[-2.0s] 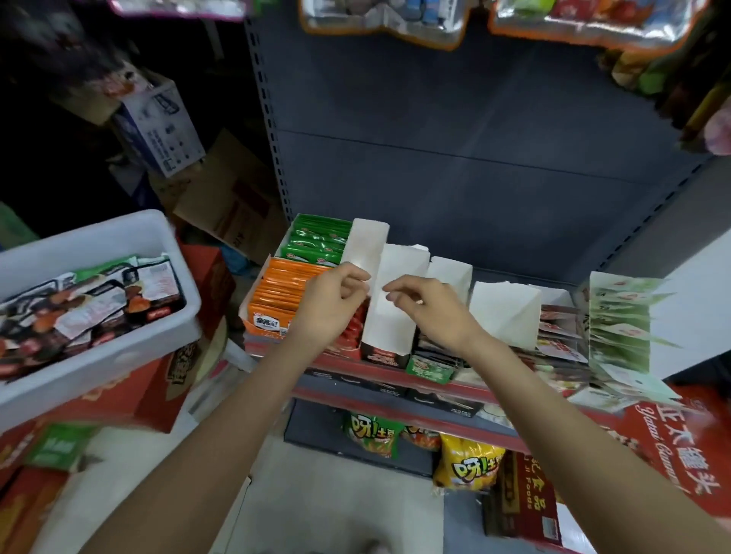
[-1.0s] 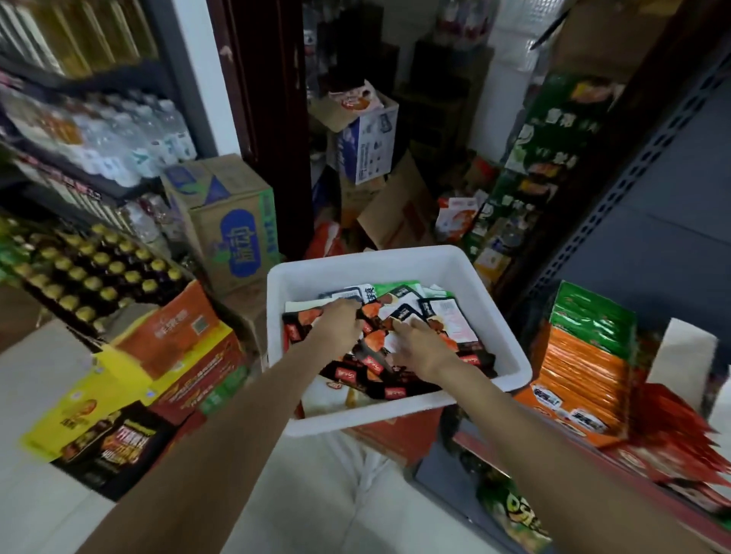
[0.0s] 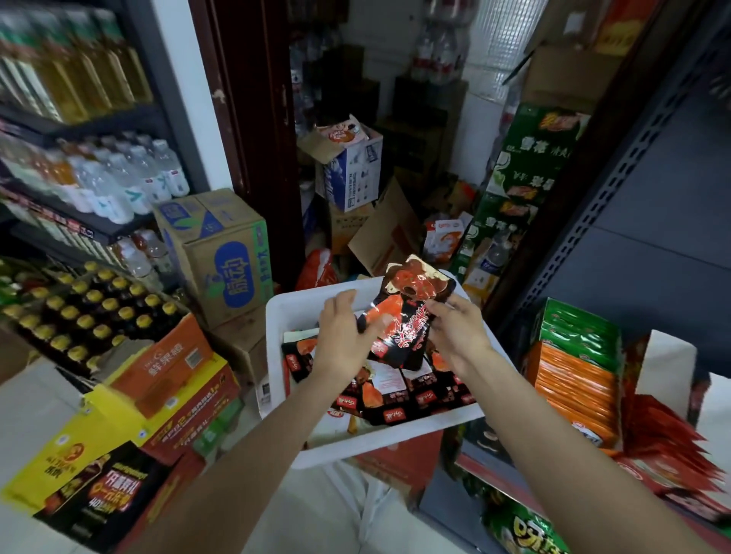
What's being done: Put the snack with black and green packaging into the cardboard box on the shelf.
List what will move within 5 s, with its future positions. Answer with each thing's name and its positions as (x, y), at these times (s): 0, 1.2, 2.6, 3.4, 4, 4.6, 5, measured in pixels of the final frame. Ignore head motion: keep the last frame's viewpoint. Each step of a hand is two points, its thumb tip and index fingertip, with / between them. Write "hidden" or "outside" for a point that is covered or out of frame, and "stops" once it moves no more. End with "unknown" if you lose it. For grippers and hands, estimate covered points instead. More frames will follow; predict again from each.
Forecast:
black and orange snack packets: (404, 311) outside outside outside stops
black and orange snack packets: hidden (434, 343) (434, 343) (434, 343) (409, 347) (431, 300) (516, 318)
left hand: (387, 313)/(359, 290) outside outside (422, 343)/(424, 339) (402, 330)/(400, 331) (436, 315)/(439, 301) (498, 311)/(481, 281)
right hand: (424, 303)/(415, 295) outside outside (465, 351)/(468, 335) (425, 373)/(418, 338) (445, 279)/(432, 290) (537, 334)/(535, 308)

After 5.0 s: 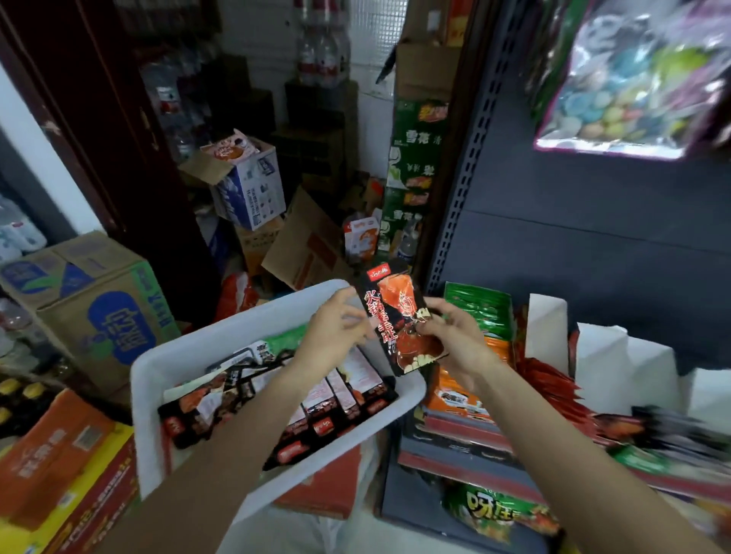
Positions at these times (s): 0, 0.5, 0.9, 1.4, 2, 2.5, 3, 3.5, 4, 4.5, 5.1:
black and orange snack packets: (400, 316) (622, 351) (618, 384) (624, 391) (606, 420) (606, 420) hidden hidden hidden hidden hidden
black and orange snack packets: hidden (321, 379) (321, 379) (321, 379) (321, 379) (321, 379) (315, 381) (310, 337) (297, 340) (413, 317) (633, 349)
left hand: (374, 317)/(357, 289) (613, 344)/(607, 336) (608, 371)/(606, 369) (613, 369)/(613, 365) (565, 365)/(568, 359) (308, 398)/(279, 373) (285, 424)/(269, 364) (281, 388)/(266, 361) (283, 349)/(289, 349) (390, 312)/(380, 309) (642, 339)/(617, 327)
right hand: (416, 330)/(409, 306) (653, 365)/(661, 369) (655, 373)/(648, 376) (663, 375)/(641, 374) (610, 372)/(587, 371) (340, 374)/(353, 354) (313, 378)/(332, 364) (326, 331)/(329, 339) (324, 344)/(297, 336) (422, 317)/(424, 306) (644, 356)/(641, 335)

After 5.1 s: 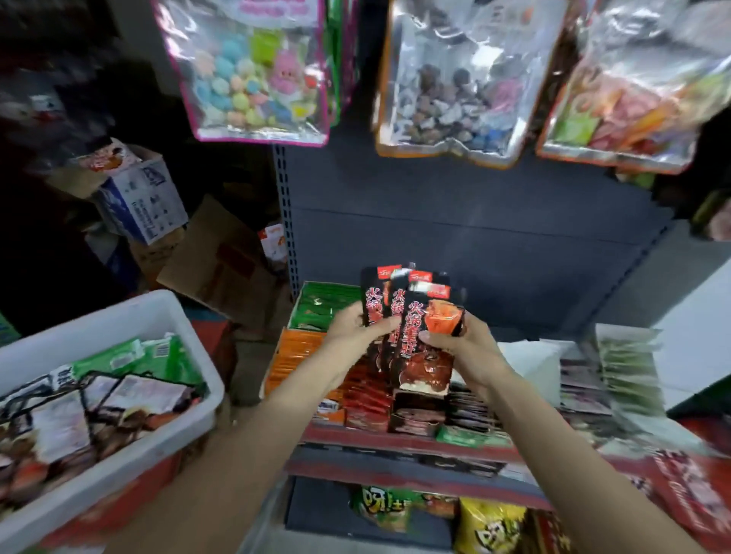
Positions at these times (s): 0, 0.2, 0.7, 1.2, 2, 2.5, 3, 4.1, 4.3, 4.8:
black and orange snack packets: (413, 331) (431, 323) (422, 347) (422, 345) (418, 364) (414, 367) (423, 387) (418, 398) stops
black and orange snack packets: (139, 400) (139, 400) (139, 400) (139, 400) (139, 400) (139, 400) (139, 400) (139, 400) (139, 400) (141, 384)
left hand: (406, 321)/(395, 312) (421, 333)/(415, 313) (407, 359)/(405, 329) (410, 343)/(405, 335) (407, 359)/(402, 339) (399, 364)/(406, 331) (405, 375)/(405, 368) (32, 439)/(33, 411) (24, 465)/(24, 408) (51, 453)/(33, 385)
right hand: (417, 338)/(424, 317) (428, 328)/(435, 312) (425, 357)/(430, 325) (423, 352)/(434, 337) (427, 358)/(429, 346) (420, 364)/(422, 355) (439, 371)/(434, 373) (105, 412)/(134, 362) (112, 436)/(154, 379) (116, 395)/(148, 374)

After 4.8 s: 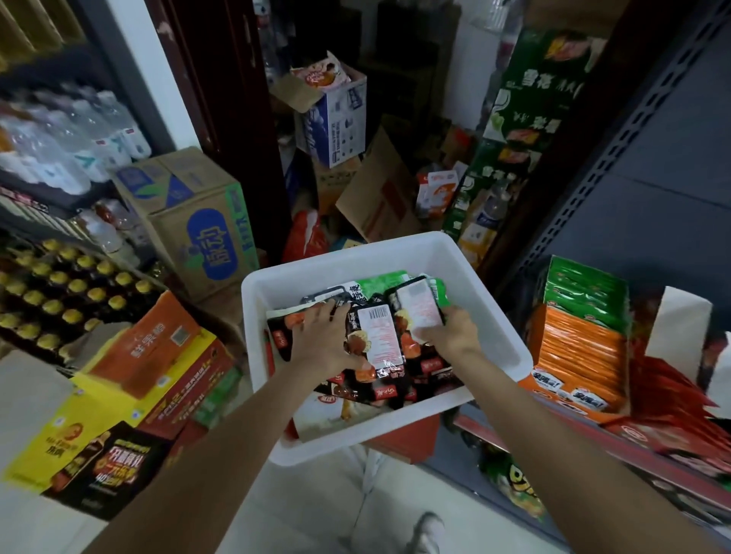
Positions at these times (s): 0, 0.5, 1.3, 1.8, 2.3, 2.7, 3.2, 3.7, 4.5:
black and orange snack packets: (413, 320) (368, 330) (389, 283) (476, 308) outside outside outside outside outside
left hand: (368, 363)/(347, 296) (358, 359)/(340, 299) (375, 264)/(388, 274) (462, 314)/(465, 265) outside outside outside outside outside
right hand: (416, 329)/(432, 315) (373, 343)/(403, 316) (416, 286)/(413, 279) (487, 286)/(496, 277) outside outside outside outside outside

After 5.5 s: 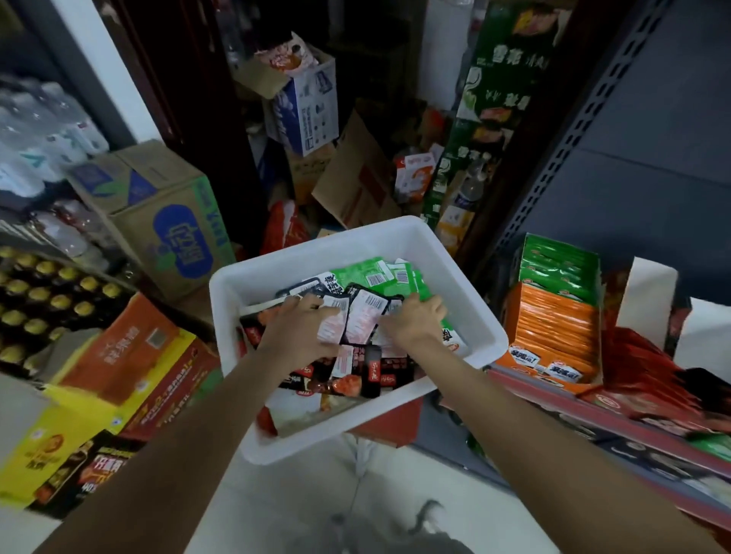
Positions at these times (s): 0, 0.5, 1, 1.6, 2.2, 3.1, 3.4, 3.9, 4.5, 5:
black and orange snack packets: (368, 320) (362, 313) (375, 269) (570, 298) outside outside outside outside hidden hidden
left hand: (347, 348)/(340, 301) (349, 346)/(339, 300) (346, 243)/(373, 279) (546, 278)/(549, 268) outside (722, 345)/(712, 334) (698, 355)/(689, 350) (675, 309)/(674, 297) (309, 335)/(294, 304) (320, 357)/(312, 297)
right hand: (379, 314)/(412, 304) (372, 307)/(382, 299) (399, 277)/(387, 269) (586, 287)/(606, 271) outside outside outside/(723, 365) (719, 323)/(695, 308) (358, 324)/(366, 287) (361, 335)/(374, 320)

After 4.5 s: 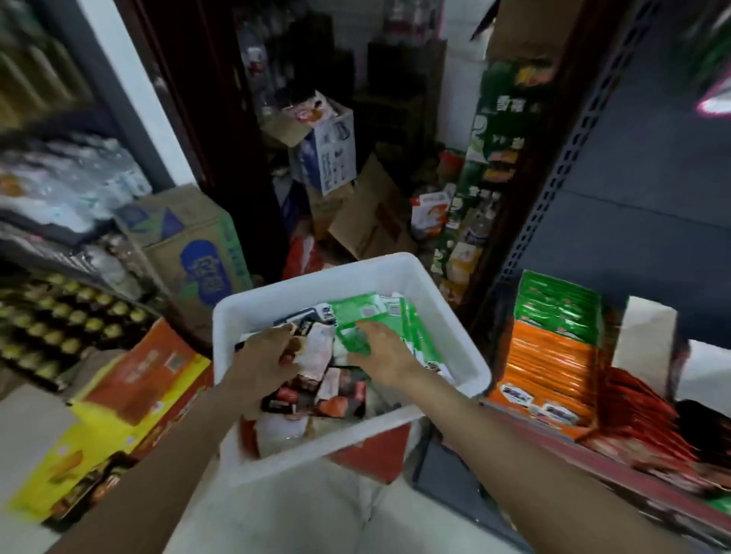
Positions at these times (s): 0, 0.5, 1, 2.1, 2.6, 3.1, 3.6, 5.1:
black and orange snack packets: (314, 368) (320, 361) (335, 349) (471, 284) (494, 278) (500, 267) (486, 239) (587, 252)
left hand: (301, 362)/(290, 332) (310, 384)/(307, 326) (326, 380)/(310, 326) (406, 268)/(405, 272) (450, 266)/(457, 236) (506, 291)/(497, 246) (493, 266)/(484, 232) (565, 264)/(569, 222)
right hand: (345, 353)/(356, 319) (350, 364)/(365, 351) (341, 347)/(350, 338) (515, 297)/(516, 292) (519, 270)/(516, 265) (523, 258)/(520, 263) (478, 255)/(474, 228) (577, 271)/(579, 255)

